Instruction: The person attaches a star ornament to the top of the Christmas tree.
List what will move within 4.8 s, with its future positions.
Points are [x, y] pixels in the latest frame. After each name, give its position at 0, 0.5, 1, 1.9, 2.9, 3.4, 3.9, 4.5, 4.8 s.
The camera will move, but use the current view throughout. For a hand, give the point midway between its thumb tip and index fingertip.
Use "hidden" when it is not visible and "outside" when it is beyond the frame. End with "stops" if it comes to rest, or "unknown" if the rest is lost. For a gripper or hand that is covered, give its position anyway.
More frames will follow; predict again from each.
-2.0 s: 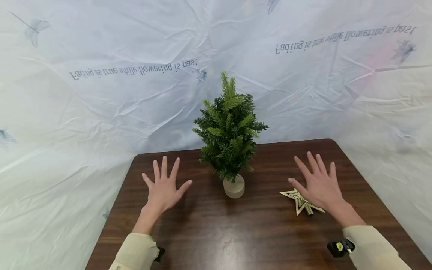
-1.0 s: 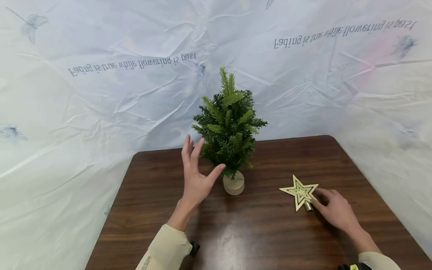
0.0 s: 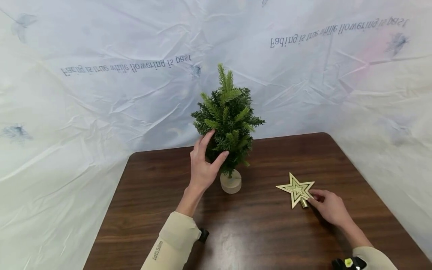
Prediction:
gold star tree topper: [297, 190] [300, 187] [300, 179] [298, 159] [300, 127] [297, 117] [294, 105] [291, 90] [289, 82]
right hand: [313, 198] [314, 197] [315, 189] [313, 171] [315, 140] [312, 130] [310, 119] [308, 105] [306, 98]

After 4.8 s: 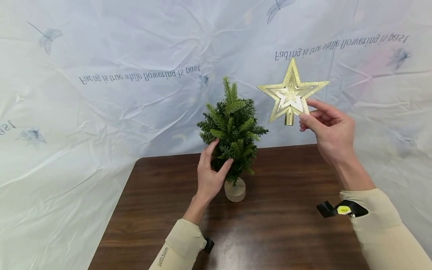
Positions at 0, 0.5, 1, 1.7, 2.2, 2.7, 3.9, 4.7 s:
gold star tree topper: [292, 95] [282, 83] [270, 73] [253, 60] [246, 53] [231, 42] [215, 40] [222, 52]
right hand: [307, 110] [298, 99] [288, 89] [271, 75] [264, 69] [252, 57] [234, 54] [241, 64]

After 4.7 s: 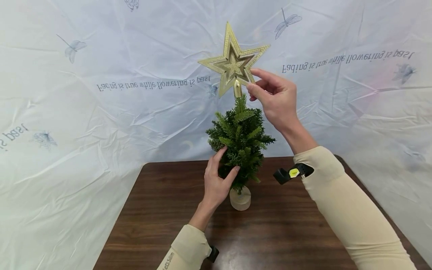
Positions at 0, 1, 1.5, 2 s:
right hand: [251, 76] [252, 85] stops

